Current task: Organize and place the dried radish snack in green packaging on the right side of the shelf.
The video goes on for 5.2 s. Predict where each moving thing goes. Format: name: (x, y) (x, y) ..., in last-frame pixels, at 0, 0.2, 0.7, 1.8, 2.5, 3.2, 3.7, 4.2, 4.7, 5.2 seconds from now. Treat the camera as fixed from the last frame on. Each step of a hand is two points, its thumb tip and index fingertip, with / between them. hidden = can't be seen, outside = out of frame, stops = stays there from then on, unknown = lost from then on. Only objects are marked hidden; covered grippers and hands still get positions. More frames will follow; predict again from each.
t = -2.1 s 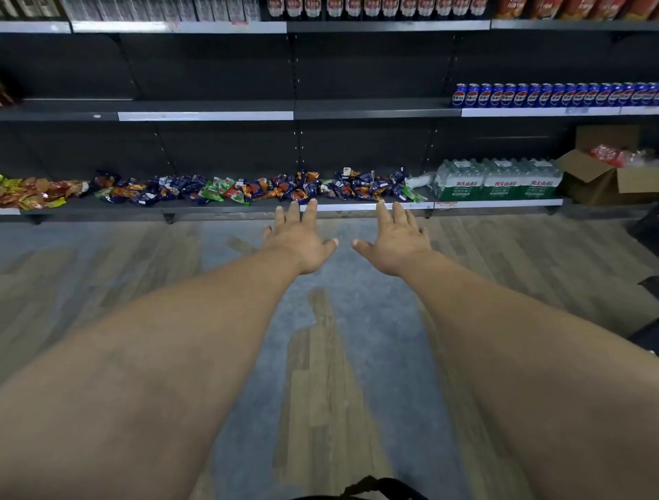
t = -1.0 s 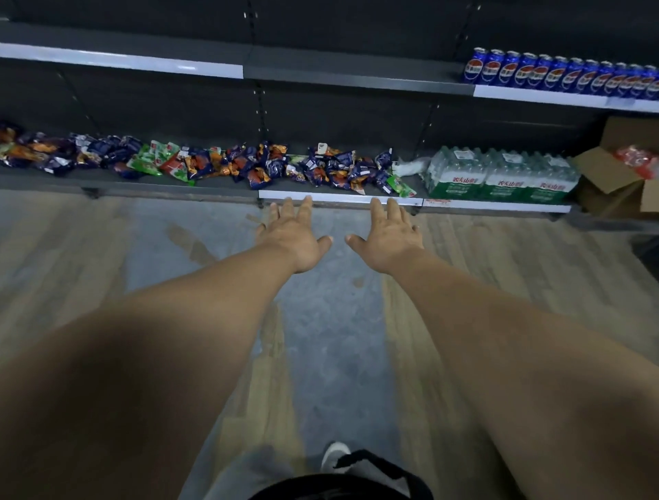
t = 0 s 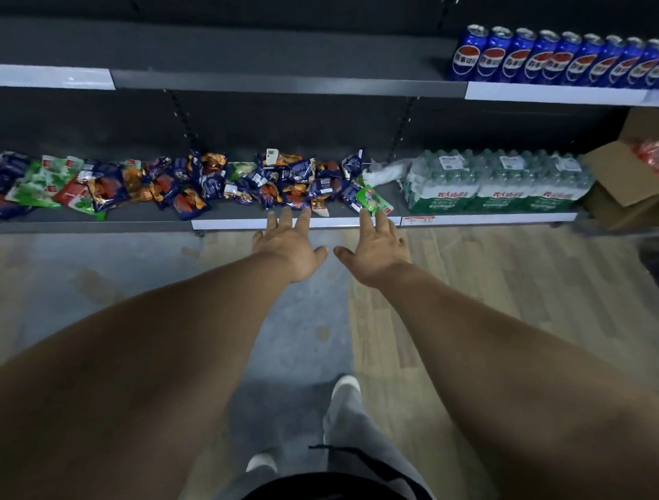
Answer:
green dried radish packet: (373, 201) (373, 201) (373, 201) (373, 201) (373, 201) (373, 201) (367, 195) (371, 200) (376, 184) (371, 181)
left hand: (326, 242)/(304, 199) (357, 206)/(334, 169) (348, 175)/(329, 150) (338, 211)/(327, 195) (356, 212)/(346, 198) (349, 207)/(342, 192) (353, 202)/(345, 189) (359, 202)/(354, 187) (363, 194)/(357, 182) (364, 187)/(365, 186)
right hand: (337, 243)/(365, 203) (361, 205)/(385, 170) (350, 175)/(370, 152) (340, 210)/(350, 194) (356, 211)/(365, 198) (356, 202)/(370, 190) (358, 194)/(371, 184) (360, 207)/(372, 193) (379, 180)/(376, 184) (376, 178)/(374, 177)

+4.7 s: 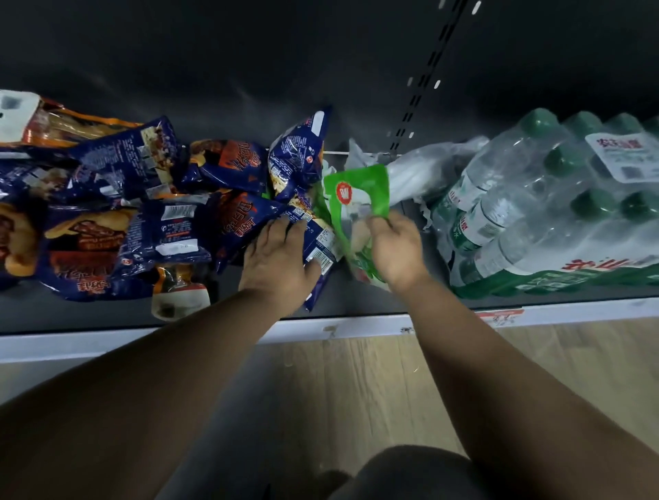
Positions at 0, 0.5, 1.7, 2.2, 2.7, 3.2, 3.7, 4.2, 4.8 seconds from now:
green dried radish packet: (359, 220) (344, 214) (359, 235) (373, 245) (392, 265) (376, 262) (369, 264) stops
crumpled white plastic bag: (422, 170) (422, 170) (422, 170) (422, 170) (422, 170) (422, 170) (422, 170) (417, 168) (562, 37)
blue potato chip bag: (312, 242) (301, 288) (301, 288) (285, 238) (254, 222) (229, 221) (240, 240) (245, 249) (252, 242)
blue potato chip bag: (168, 234) (168, 234) (168, 234) (168, 234) (125, 222) (116, 224) (167, 253) stops
blue potato chip bag: (239, 219) (239, 219) (239, 219) (239, 219) (216, 185) (209, 177) (220, 199) stops
left hand: (316, 253)/(299, 210) (318, 233)/(322, 230) (342, 241)/(336, 226) (353, 252)/(353, 242) (317, 253)/(300, 232) (293, 247)/(280, 232) (312, 255)/(303, 247) (323, 268)/(316, 258) (352, 266)/(343, 255)
right hand: (371, 212)/(358, 224) (360, 204)/(352, 202) (377, 230)/(370, 216) (387, 241)/(385, 230) (410, 258)/(407, 250) (390, 245)/(414, 235) (351, 206)/(378, 159) (372, 213)/(364, 186) (456, 107)/(457, 73)

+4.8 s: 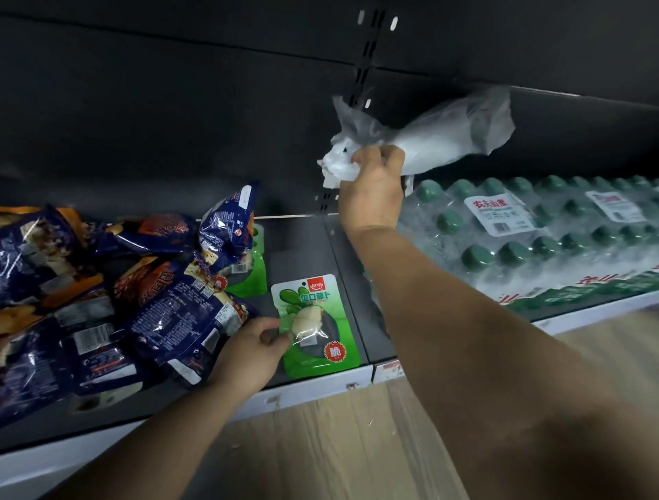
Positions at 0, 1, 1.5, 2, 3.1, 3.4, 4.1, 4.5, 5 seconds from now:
green dried radish packet: (314, 326) (314, 326) (314, 326) (314, 326) (313, 324) (305, 328) (283, 307) (269, 325) (288, 296)
crumpled white plastic bag: (422, 139) outside (627, 476) outside (564, 467) (564, 467) (564, 467) (564, 467) hidden
left hand: (288, 332)/(281, 320) (360, 344)/(347, 328) (437, 389)/(420, 357) (464, 425)/(442, 376) (279, 340)/(259, 330) (280, 332)/(265, 339) (245, 324)/(238, 328) (261, 328)/(267, 321) (271, 320)/(268, 311)
right hand: (360, 184)/(357, 157) (546, 470)/(554, 453) (518, 480)/(518, 460) outside/(516, 494) (316, 328)/(348, 314) (314, 333)/(322, 325) (299, 320)/(300, 308) (293, 328)/(293, 322) (311, 289)/(315, 288)

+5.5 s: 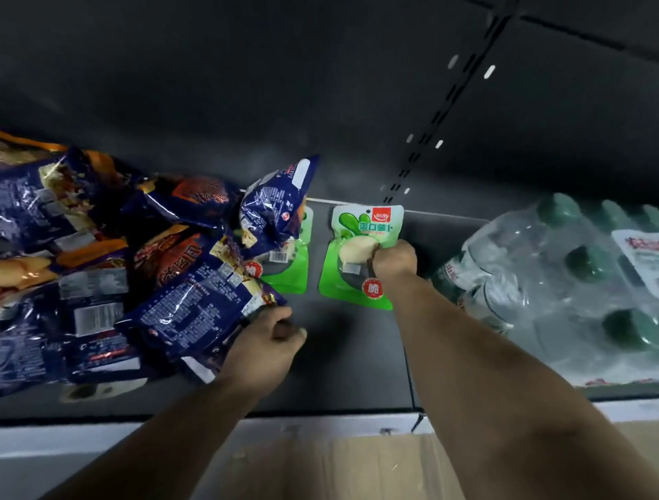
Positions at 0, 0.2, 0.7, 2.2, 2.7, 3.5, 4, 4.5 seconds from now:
green dried radish packet: (360, 255) (361, 252) (377, 230) stops
green dried radish packet: (287, 257) (287, 257) (288, 254) (380, 265) (381, 303) (371, 281) (373, 283) (365, 327)
blue potato chip bag: (204, 307) (204, 307) (204, 307) (204, 307) (204, 307) (204, 307) (204, 307) (159, 317)
left hand: (302, 325)/(292, 305) (314, 322)/(303, 301) (296, 333)/(284, 308) (340, 290)/(346, 274) (346, 326)/(337, 303) (342, 287)/(338, 272) (358, 295)/(345, 276) (285, 301)/(261, 266)
right hand: (383, 247)/(378, 245) (383, 249)/(391, 235) (290, 249)/(314, 254) (385, 282)/(386, 271) (380, 296)/(388, 295) (383, 284)/(381, 283) (380, 280)/(395, 284) (261, 186)/(282, 211)

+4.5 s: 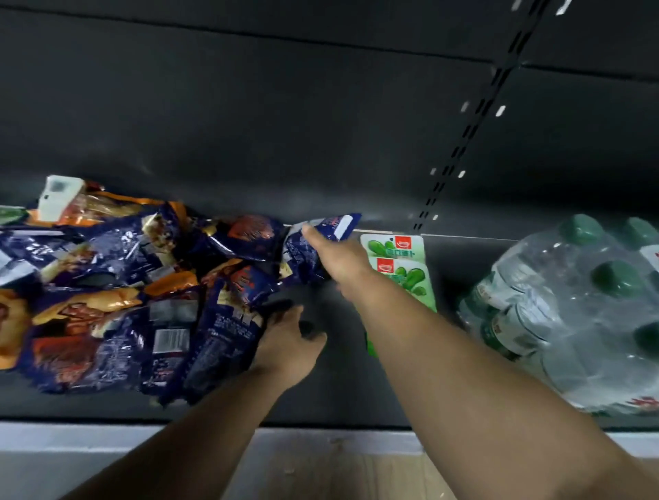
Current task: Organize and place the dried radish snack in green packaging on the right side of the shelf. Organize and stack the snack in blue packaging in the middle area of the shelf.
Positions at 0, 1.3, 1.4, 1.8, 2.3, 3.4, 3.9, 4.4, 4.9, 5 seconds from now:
blue potato chip bag: (314, 245) (340, 268) (339, 273) (325, 265) (315, 257) (331, 279) (323, 253) (351, 247) (314, 243) (315, 243)
blue potato chip bag: (218, 338) (199, 330) (199, 330) (199, 330) (199, 330) (199, 330) (199, 330) (199, 330) (199, 330) (171, 351)
left hand: (325, 323)/(302, 292) (322, 271)/(331, 269) (326, 280)/(330, 269) (311, 265)/(304, 258) (300, 263)/(291, 257) (333, 286)/(330, 277) (317, 263)/(320, 265) (328, 303)/(324, 303) (296, 312)/(293, 307) (280, 302)/(273, 286)
right hand: (302, 223)/(319, 244) (348, 234)/(343, 257) (344, 242)/(346, 259) (350, 243)/(352, 263) (363, 243)/(368, 258) (347, 265)/(343, 266) (334, 277)/(335, 263) (355, 259)/(364, 245) (330, 243)/(337, 235) (332, 245)/(343, 237)

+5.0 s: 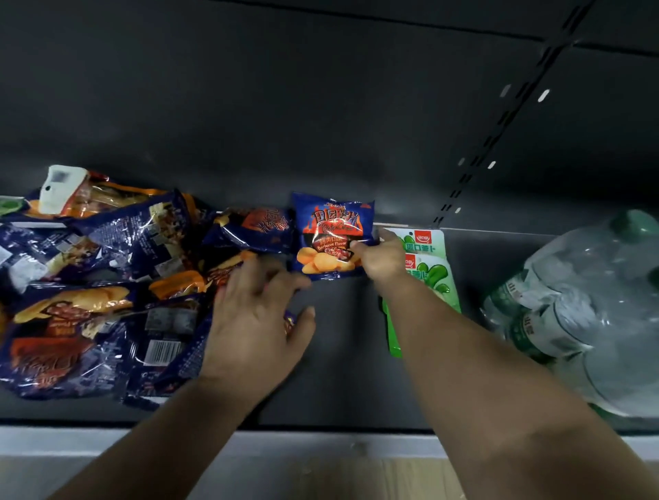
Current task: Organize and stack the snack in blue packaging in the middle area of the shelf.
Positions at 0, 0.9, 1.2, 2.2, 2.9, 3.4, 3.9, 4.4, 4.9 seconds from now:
blue potato chip bag: (332, 237) (329, 239) (331, 233) (332, 235) (381, 212) (368, 238) (371, 261) (355, 257) (349, 264)
blue potato chip bag: (191, 356) (254, 343) (253, 342) (254, 355) (239, 343) stops
left hand: (308, 304)/(298, 285) (267, 326)/(212, 276) (263, 327)/(220, 280) (278, 290)/(231, 241) (370, 264)/(323, 269) (377, 266)/(376, 266) (393, 301)/(394, 300) (397, 315)/(397, 324) (377, 325)/(375, 343)
right hand: (352, 240)/(362, 231) (343, 263)/(366, 257) (342, 259)/(359, 249) (348, 256)/(364, 251) (402, 243)/(409, 244) (392, 264)/(394, 256) (420, 212)/(416, 226) (412, 214)/(411, 233) (406, 216)/(394, 223)

